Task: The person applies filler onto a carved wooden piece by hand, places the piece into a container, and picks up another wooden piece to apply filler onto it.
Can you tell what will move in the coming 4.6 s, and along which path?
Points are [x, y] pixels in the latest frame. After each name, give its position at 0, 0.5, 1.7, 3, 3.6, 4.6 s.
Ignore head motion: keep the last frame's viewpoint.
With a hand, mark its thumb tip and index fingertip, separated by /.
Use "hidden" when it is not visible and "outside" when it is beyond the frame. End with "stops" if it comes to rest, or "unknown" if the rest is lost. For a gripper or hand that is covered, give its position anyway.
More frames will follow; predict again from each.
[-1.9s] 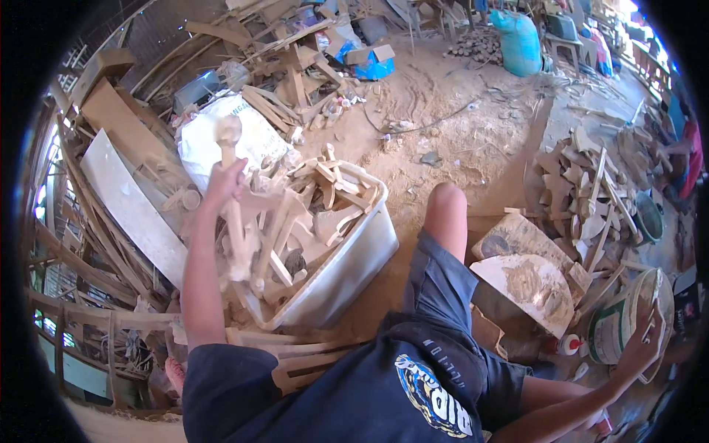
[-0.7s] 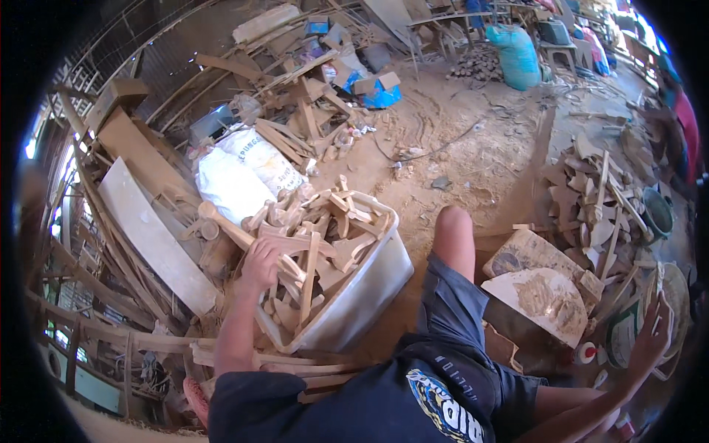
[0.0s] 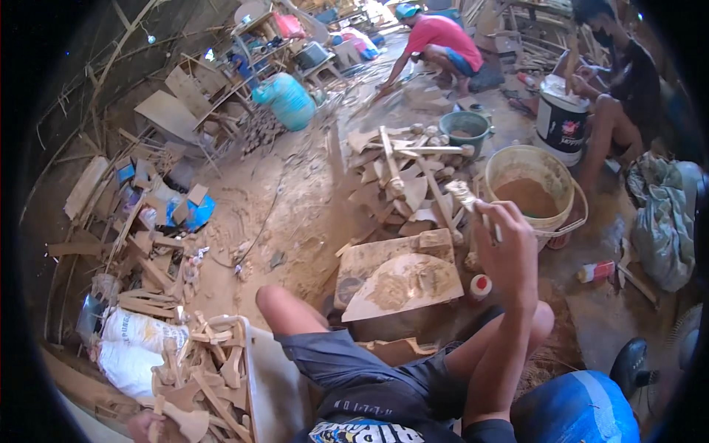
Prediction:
carved wooden axe: [172, 426] [82, 306] [334, 263] [341, 282] [344, 274] [342, 270]
putty knife with wooden handle: [476, 207] [472, 188] [418, 301] [401, 308] [413, 302] [403, 311]
left hand: [171, 396]/[167, 391] [118, 289]/[120, 295] [315, 238]/[316, 247] [320, 257]/[317, 264] [323, 250]/[320, 256] [325, 248]/[318, 253]
right hand: [480, 223]/[482, 204] [477, 210]/[479, 188] [416, 317]/[422, 298] [410, 328]/[401, 304] [420, 314]/[414, 303] [415, 328]/[405, 304]

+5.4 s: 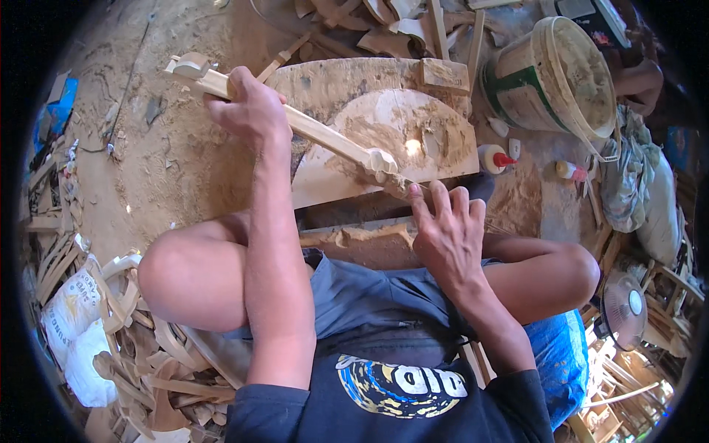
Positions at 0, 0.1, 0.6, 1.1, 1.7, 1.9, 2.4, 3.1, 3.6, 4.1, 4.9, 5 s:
carved wooden axe: [277, 112] [278, 111] [281, 113] [278, 112] [275, 138] [269, 138] [271, 138] [257, 100] [238, 124] [238, 128] [236, 121] [234, 119]
putty knife with wooden handle: [408, 189] [407, 183] [401, 184] [403, 189] [408, 185] [397, 184] [404, 188] [447, 171] [426, 179] [379, 185] stops
left hand: [242, 69]/[227, 76] [240, 69]/[225, 77] [240, 69]/[218, 78] [244, 63]/[227, 74] [231, 115]/[242, 124] [228, 112]/[233, 127] [228, 109]/[232, 125] [205, 69]/[225, 67] [207, 89]/[220, 106] [206, 106]/[219, 121] [209, 91]/[221, 109] [209, 88]/[220, 105]
right hand: [426, 217]/[418, 185] [424, 212]/[416, 181] [418, 210]/[413, 182] [419, 212]/[418, 186] [418, 207]/[414, 185] [412, 206]/[405, 184] [417, 213]/[409, 185] [446, 193]/[454, 173] [430, 198]/[433, 179] [390, 205]/[384, 184] [401, 207]/[391, 179] [401, 211]/[392, 183]

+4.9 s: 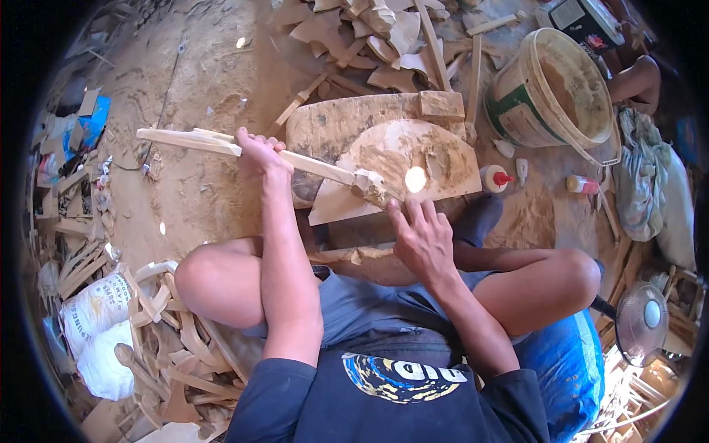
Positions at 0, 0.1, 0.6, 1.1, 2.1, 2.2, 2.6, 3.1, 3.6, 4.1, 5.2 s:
carved wooden axe: [264, 154] [262, 152] [260, 145] [261, 145] [262, 145] [264, 148] [269, 164] [272, 167] [268, 168] [269, 165] [265, 136]
left hand: [240, 128]/[251, 144] [240, 126]/[250, 141] [242, 120]/[251, 136] [241, 120]/[252, 140] [244, 123]/[252, 140] [244, 126]/[252, 142] [244, 144]/[255, 157] [248, 151]/[257, 161] [246, 151]/[256, 161] [244, 148]/[255, 159] [251, 110]/[254, 129]

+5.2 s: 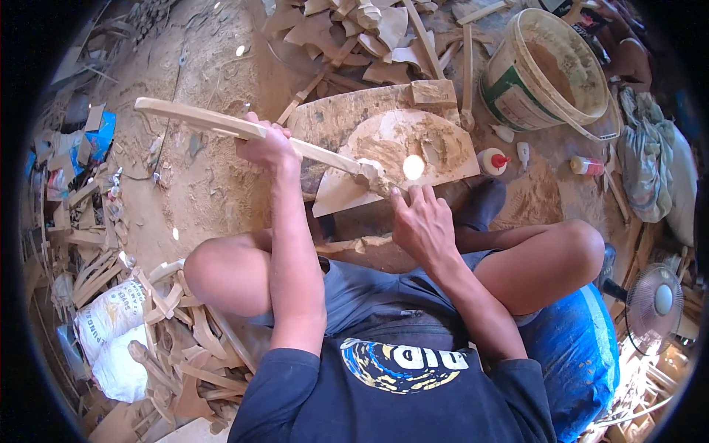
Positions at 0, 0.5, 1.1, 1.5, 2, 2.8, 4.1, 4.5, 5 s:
carved wooden axe: [266, 134] [259, 170] [277, 192] [282, 193] stops
putty knife with wooden handle: [392, 190] [414, 182] [382, 189] [341, 196] [347, 196] [338, 198] [347, 197] [345, 181] [337, 185]
left hand: [251, 111]/[255, 129] [241, 162]/[244, 168] [275, 184]/[275, 189] stops
right hand: [404, 212]/[399, 191] [416, 195]/[416, 179] [395, 206]/[389, 189] [353, 215]/[340, 195] [364, 214]/[351, 194] [356, 209]/[342, 194] [365, 211]/[354, 198] [363, 192]/[353, 176] [351, 195]/[343, 182]

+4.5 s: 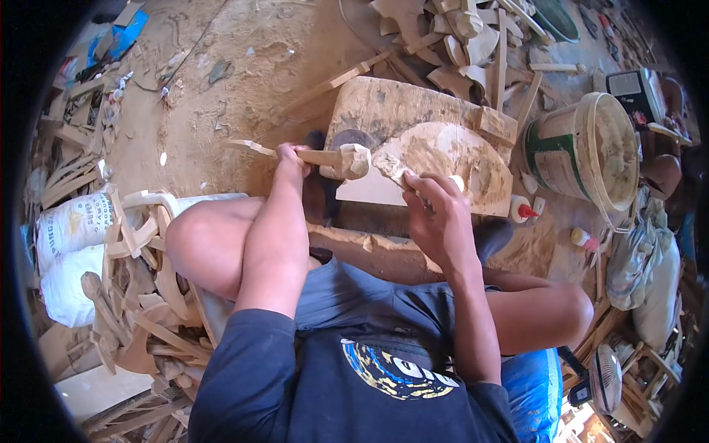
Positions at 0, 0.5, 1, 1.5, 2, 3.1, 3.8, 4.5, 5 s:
carved wooden axe: [299, 156] [304, 155] [307, 154] [310, 153] [298, 131] [296, 118] [297, 116] [300, 105] [366, 61]
putty knife with wooden handle: [402, 178] [391, 179] [392, 182] [386, 166] [444, 198] [431, 198] [425, 201] [427, 206] [496, 187]
left hand: [294, 143]/[294, 148] [296, 143]/[295, 148] [298, 142]/[299, 148] [297, 141]/[297, 148] [282, 108]/[287, 124] [290, 85]/[290, 106] [288, 89]/[287, 102] [296, 82]/[293, 86] [397, 91]/[390, 83]
right hand: [415, 197]/[413, 177] [403, 195]/[399, 178] [404, 199]/[399, 180] [403, 183]/[397, 169] [451, 210]/[449, 195] [438, 207]/[435, 202] [431, 217]/[430, 212] [431, 222]/[430, 213] [496, 200]/[501, 192]

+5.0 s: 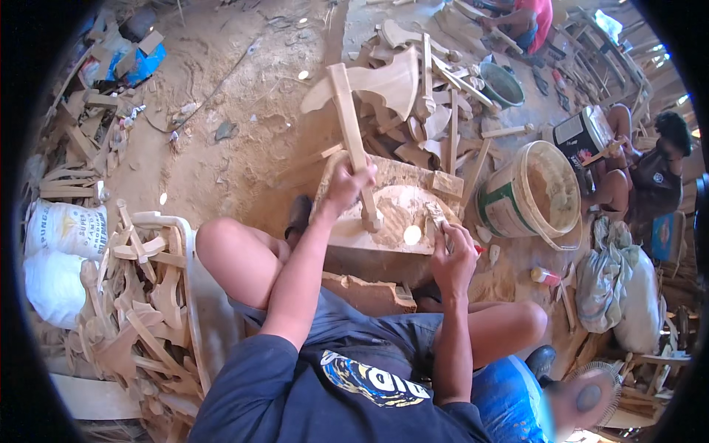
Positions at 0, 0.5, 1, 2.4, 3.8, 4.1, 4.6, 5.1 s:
carved wooden axe: [352, 138] [337, 164] [325, 162] [329, 112] [444, 100] [465, 121] [500, 156] [501, 162]
putty knife with wooden handle: [442, 225] [455, 224] [452, 226] [412, 238] [560, 216] [583, 204] [556, 202] [554, 197]
left hand: [371, 160]/[367, 155] [338, 146]/[333, 156] [325, 139]/[317, 156] [361, 148]/[351, 140] [457, 131]/[443, 125] [462, 146]/[449, 134] [472, 180]/[467, 165] [465, 187]/[464, 173]
right hand: [443, 234]/[447, 228] [458, 237]/[462, 229] [451, 238]/[456, 228] [413, 251]/[415, 238] [553, 212]/[557, 203] [558, 184]/[564, 179] [524, 166]/[533, 163] [522, 172]/[525, 172]

